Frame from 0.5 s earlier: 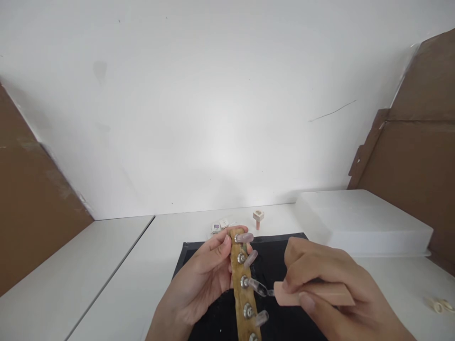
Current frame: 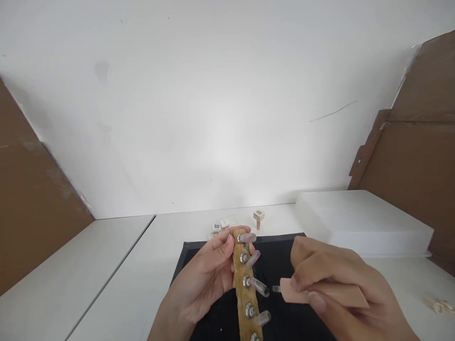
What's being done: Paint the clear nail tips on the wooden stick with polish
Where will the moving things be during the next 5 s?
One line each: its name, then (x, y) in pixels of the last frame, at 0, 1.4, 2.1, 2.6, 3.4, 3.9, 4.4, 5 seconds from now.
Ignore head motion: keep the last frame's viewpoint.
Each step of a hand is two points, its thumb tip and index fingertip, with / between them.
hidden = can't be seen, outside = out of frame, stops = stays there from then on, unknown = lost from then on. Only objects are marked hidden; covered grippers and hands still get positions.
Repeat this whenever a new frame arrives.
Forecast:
wooden stick with clear nail tips: (245, 283) (241, 279) (237, 279) (231, 275) (241, 277) (243, 280) (240, 279) (244, 272)
pink-handled nail polish brush: (317, 294) (322, 300) (322, 300) (325, 307) (320, 300) (320, 294) (314, 288) (312, 293)
left hand: (240, 234)/(251, 231) (236, 230)/(248, 228) (232, 231)/(245, 229) (228, 227)/(241, 224) (236, 233)/(247, 228) (234, 236)/(246, 233) (231, 236)/(244, 233) (236, 230)/(248, 228)
right hand: (295, 284)/(302, 302) (300, 286)/(306, 313) (298, 280)/(307, 307) (295, 287)/(323, 320) (305, 284)/(317, 313) (300, 277)/(311, 302) (299, 274)/(301, 292) (297, 287)/(298, 311)

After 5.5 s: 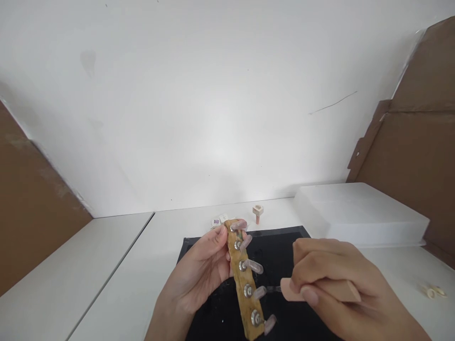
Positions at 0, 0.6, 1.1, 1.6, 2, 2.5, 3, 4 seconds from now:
right hand: (299, 275)/(306, 307) (300, 273)/(307, 308) (298, 274)/(298, 305) (286, 282)/(287, 305) (301, 268)/(310, 304) (298, 276)/(300, 308) (298, 264)/(307, 299) (298, 272)/(304, 300)

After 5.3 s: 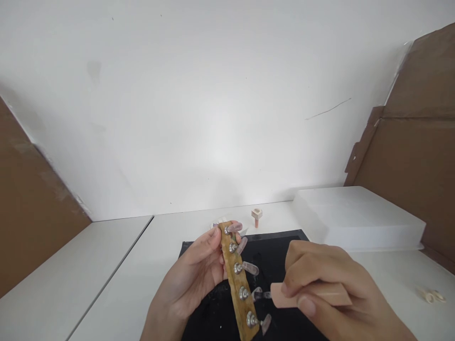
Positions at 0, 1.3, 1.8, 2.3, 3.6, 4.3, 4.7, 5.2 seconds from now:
wooden stick with clear nail tips: (237, 272) (261, 260) (267, 258) (244, 257) (236, 260) stops
pink-handled nail polish brush: (305, 296) hidden hidden (310, 275) (301, 282) (300, 285) stops
left hand: (225, 227)/(240, 226) (248, 223)/(254, 217) (252, 225)/(253, 216) (233, 223)/(244, 219) (225, 222)/(236, 220) (223, 220)/(235, 218) (225, 221)/(237, 220) (225, 222)/(238, 222)

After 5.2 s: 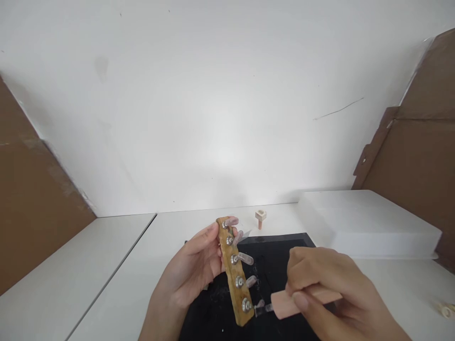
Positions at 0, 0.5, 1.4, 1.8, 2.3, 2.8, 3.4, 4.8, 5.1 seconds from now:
wooden stick with clear nail tips: (233, 266) (227, 267) (223, 260) (224, 260) (219, 262) (215, 264) (218, 265) (215, 269) (215, 269)
pink-handled nail polish brush: (302, 299) (305, 297) (308, 310) (306, 304) (306, 299) (306, 294) (306, 292) (306, 289) (306, 289)
left hand: (222, 222)/(236, 221) (217, 222)/(231, 221) (213, 214)/(226, 213) (213, 212)/(226, 210) (208, 213)/(222, 210) (204, 214)/(218, 212) (205, 215)/(220, 211) (205, 218)/(220, 217) (206, 220)/(220, 217)
right hand: (299, 284)/(310, 312) (299, 279)/(307, 309) (288, 293)/(292, 314) (290, 289)/(293, 319) (304, 278)/(302, 322) (305, 277)/(303, 319) (304, 275)/(309, 318) (295, 272)/(302, 309) (293, 271)/(300, 306)

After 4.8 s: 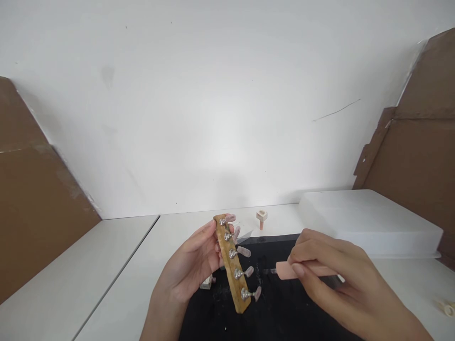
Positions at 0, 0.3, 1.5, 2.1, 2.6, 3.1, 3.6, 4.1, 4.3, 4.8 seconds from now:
pink-handled nail polish brush: (302, 270) (302, 270) (296, 275) (294, 273) (294, 269) (293, 273) (293, 273) (298, 270) (299, 274) (295, 278)
right hand: (294, 258)/(300, 284) (293, 258)/(298, 282) (294, 264)/(286, 286) (293, 266)/(288, 284) (293, 264)/(286, 281) (294, 267)/(289, 282) (290, 264)/(288, 284) (291, 262)/(294, 283) (295, 267)/(294, 287) (291, 270)/(292, 288)

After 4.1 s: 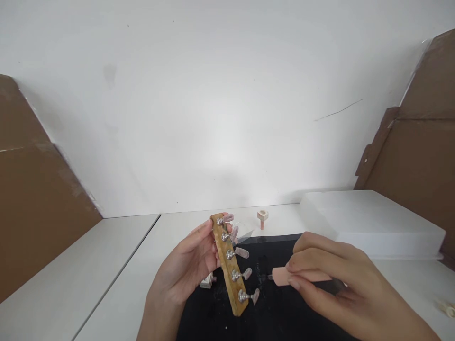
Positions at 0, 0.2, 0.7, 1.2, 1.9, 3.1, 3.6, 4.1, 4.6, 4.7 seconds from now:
pink-handled nail polish brush: (298, 276) (299, 281) (295, 284) (295, 281) (292, 281) (295, 275) (298, 288) (296, 278) (296, 284) (296, 282)
right hand: (291, 267)/(293, 290) (295, 273)/(293, 294) (290, 275)/(291, 296) (289, 273)/(291, 294) (288, 271)/(287, 291) (286, 267)/(287, 283) (291, 278)/(296, 296) (287, 270)/(297, 293) (289, 275)/(293, 290) (290, 276)/(293, 292)

